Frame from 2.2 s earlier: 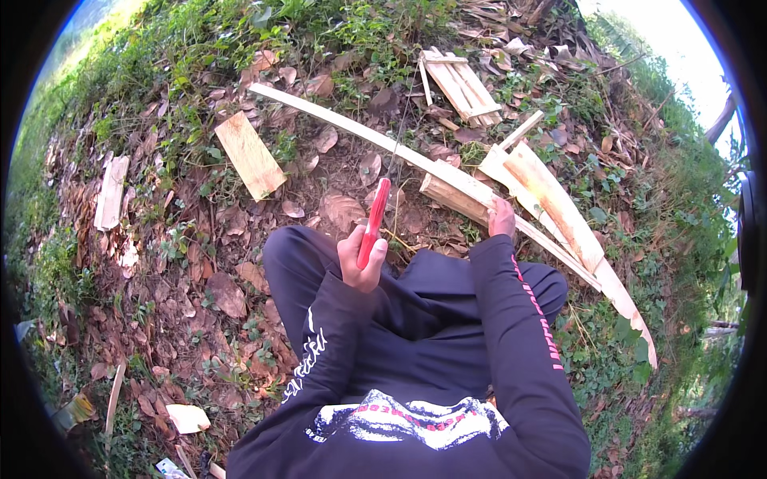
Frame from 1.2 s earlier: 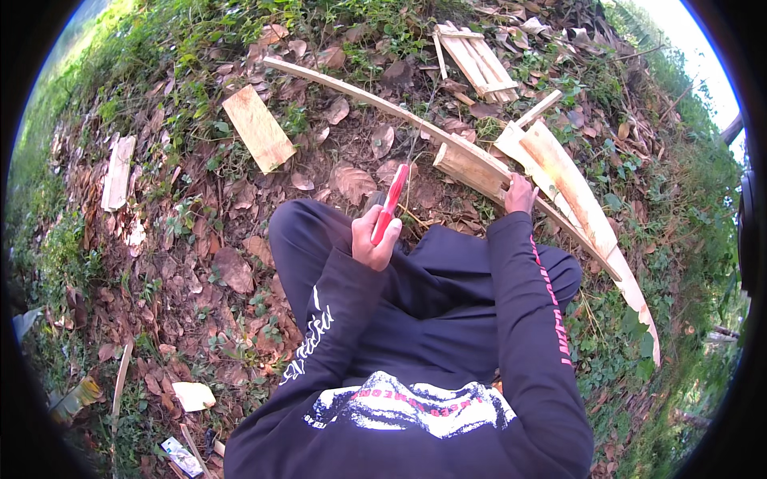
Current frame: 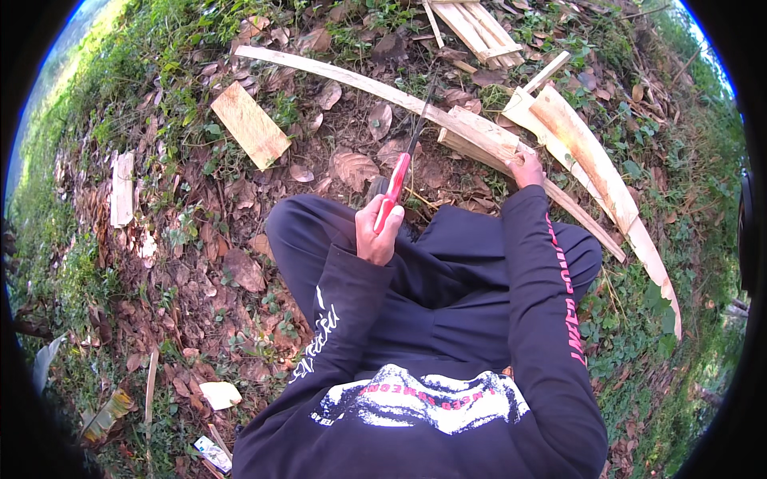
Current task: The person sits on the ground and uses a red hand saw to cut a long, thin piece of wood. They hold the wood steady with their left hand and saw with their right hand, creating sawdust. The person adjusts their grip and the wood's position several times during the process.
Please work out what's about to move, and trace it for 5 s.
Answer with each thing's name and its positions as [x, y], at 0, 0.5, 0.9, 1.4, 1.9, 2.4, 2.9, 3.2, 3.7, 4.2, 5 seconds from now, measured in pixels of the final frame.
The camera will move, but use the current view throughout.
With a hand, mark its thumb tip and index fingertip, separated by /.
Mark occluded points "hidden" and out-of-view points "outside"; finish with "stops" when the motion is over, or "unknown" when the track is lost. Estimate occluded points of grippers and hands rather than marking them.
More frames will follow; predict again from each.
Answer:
left hand: [398, 209]/[397, 214] [395, 210]/[396, 214] [396, 216]/[394, 220] [396, 209]/[401, 212] [405, 195]/[409, 210] [399, 179]/[403, 203] [399, 181]/[402, 206] [403, 184]/[404, 206] [397, 187]/[400, 211] [398, 191]/[399, 212] [399, 196]/[400, 219]
right hand: [507, 165]/[519, 157] [504, 145]/[513, 136] [466, 132]/[469, 123] [468, 121]/[476, 112] [457, 108]/[465, 122] [457, 105]/[465, 129] stops

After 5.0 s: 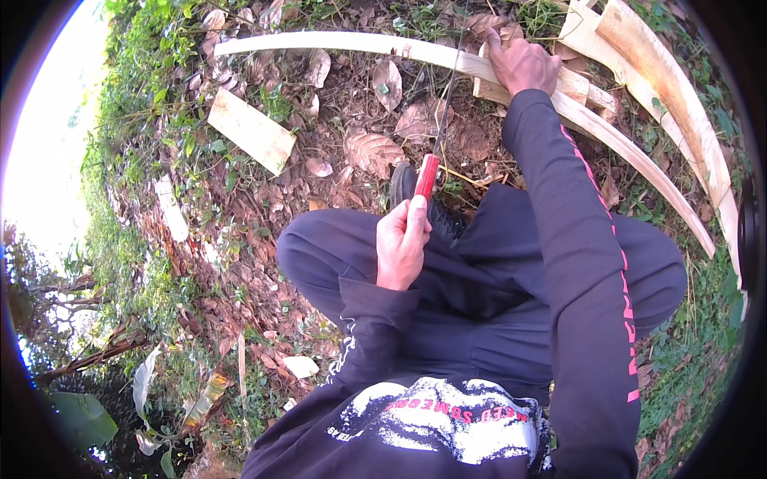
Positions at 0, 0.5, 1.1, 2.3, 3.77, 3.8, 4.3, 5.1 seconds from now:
red-handled hand saw: [434, 147] [440, 115] [432, 127] [447, 79] [442, 71] [442, 87] [446, 98] [460, 63]
left hand: [419, 202]/[427, 228] [423, 166]/[430, 195] [416, 177]/[422, 205] [436, 124]/[441, 156] [425, 127]/[432, 157] [426, 130]/[432, 160] [431, 140]/[437, 169] [450, 105]/[451, 133]

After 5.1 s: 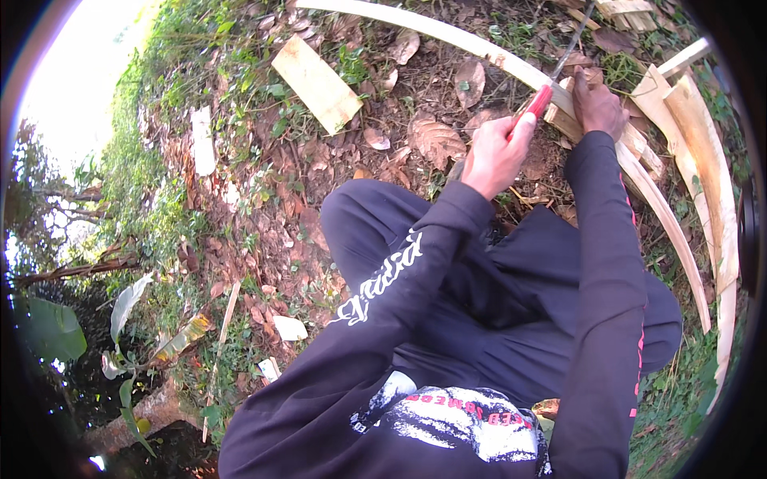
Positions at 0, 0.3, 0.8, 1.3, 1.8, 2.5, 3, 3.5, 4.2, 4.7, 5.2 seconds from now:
red-handled hand saw: [548, 86] [506, 133] [511, 128] [519, 115] [541, 110] [533, 111] [516, 116] [506, 130] [521, 122] [538, 99] [548, 84]
left hand: [529, 120]/[520, 146] [481, 168]/[480, 194] [487, 160]/[483, 192] [497, 151]/[493, 177] [521, 144]/[510, 169] [513, 146]/[509, 169] [487, 150]/[489, 181] [477, 163]/[475, 197] [499, 159]/[493, 187] [525, 135]/[517, 163] [540, 116]/[532, 133]

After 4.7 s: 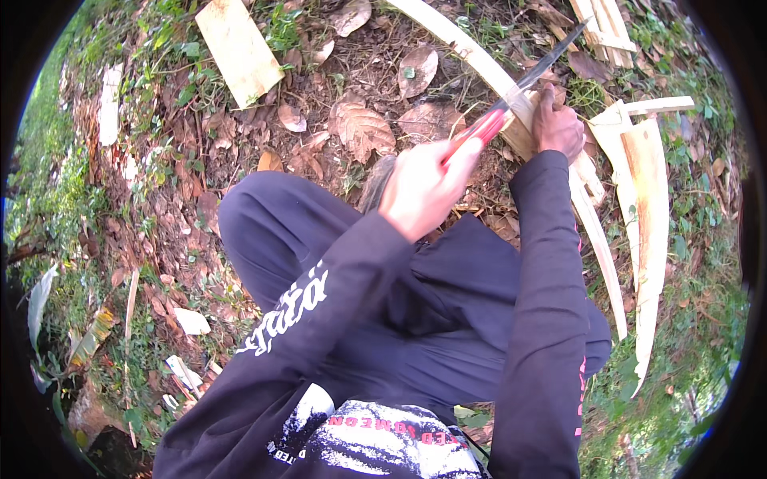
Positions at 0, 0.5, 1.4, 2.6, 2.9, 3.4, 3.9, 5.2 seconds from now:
red-handled hand saw: [501, 109] [518, 97] [506, 93] [456, 158] [504, 112] [463, 148] [437, 164] [437, 155]
long thin wood strip: [520, 105] [522, 105] [506, 98] [509, 101] [523, 109] [522, 106] [506, 98] [500, 98]
left hand: [477, 145]/[458, 173] [502, 129]/[483, 143] [475, 122]/[455, 155] [430, 198]/[418, 224] [478, 154]/[462, 176] [437, 189]/[433, 204] [403, 208]/[394, 238] [403, 192]/[400, 221]
right hand: [548, 85]/[556, 116] [544, 82]/[555, 110] [540, 81]/[546, 110] [544, 83]/[550, 112] [549, 86]/[555, 110] [546, 79]/[554, 106] [541, 83]/[546, 109] [544, 87]/[535, 109]

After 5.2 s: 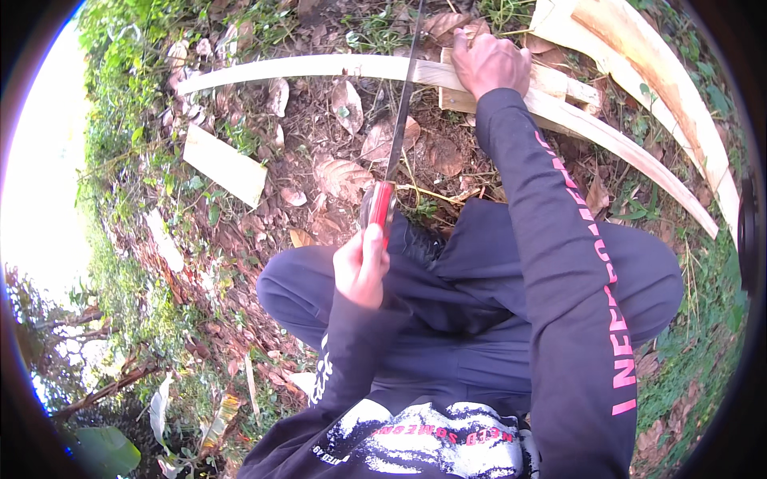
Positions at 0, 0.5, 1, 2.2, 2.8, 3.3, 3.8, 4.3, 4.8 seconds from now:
red-handled hand saw: [389, 174] [389, 175] [392, 141] [399, 165] [416, 87] [412, 84] [406, 84] [400, 131] [396, 163]
long thin wood strip: [437, 74] [438, 75] [435, 78] [441, 77] [469, 63] [462, 65] [444, 70] stops
left hand: [373, 222]/[389, 246] [373, 219]/[391, 243] [376, 191]/[392, 216] [387, 216]/[397, 239] [415, 142]/[423, 148] [419, 134]/[421, 148] [404, 135]/[411, 165] [388, 184]/[402, 205] [379, 215]/[393, 246]
right hand: [462, 35]/[478, 59] [461, 34]/[480, 63] [458, 35]/[475, 58] [459, 37]/[485, 57] [474, 33]/[507, 50] [468, 31]/[499, 48] [455, 32]/[490, 48] [472, 32]/[482, 53] [474, 37]/[483, 55]

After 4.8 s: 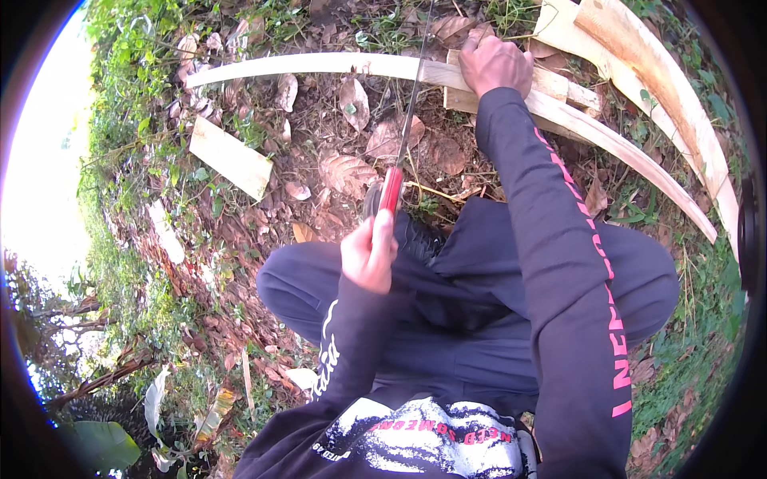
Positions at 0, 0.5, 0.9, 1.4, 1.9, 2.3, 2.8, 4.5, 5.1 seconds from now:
red-handled hand saw: [398, 160] [397, 169] [393, 185] [403, 126] [419, 76] [415, 95] [414, 115] [410, 74] [407, 128]
long thin wood strip: [443, 74] [443, 74] [443, 73] [446, 73] [447, 72] [451, 71] [467, 61] [458, 67] [460, 68]
left hand: [380, 211]/[393, 242] [383, 218]/[399, 227] [379, 235]/[391, 262] [390, 177]/[399, 208] [409, 120]/[421, 150] [404, 148]/[413, 172] [419, 170]/[422, 183] [407, 130]/[413, 159] [399, 169]/[407, 203]
right hand: [475, 40]/[484, 58] [478, 36]/[486, 55] [477, 34]/[490, 54] [476, 39]/[488, 54] [475, 36]/[488, 52] [477, 36]/[496, 52] [481, 31]/[504, 48] stops

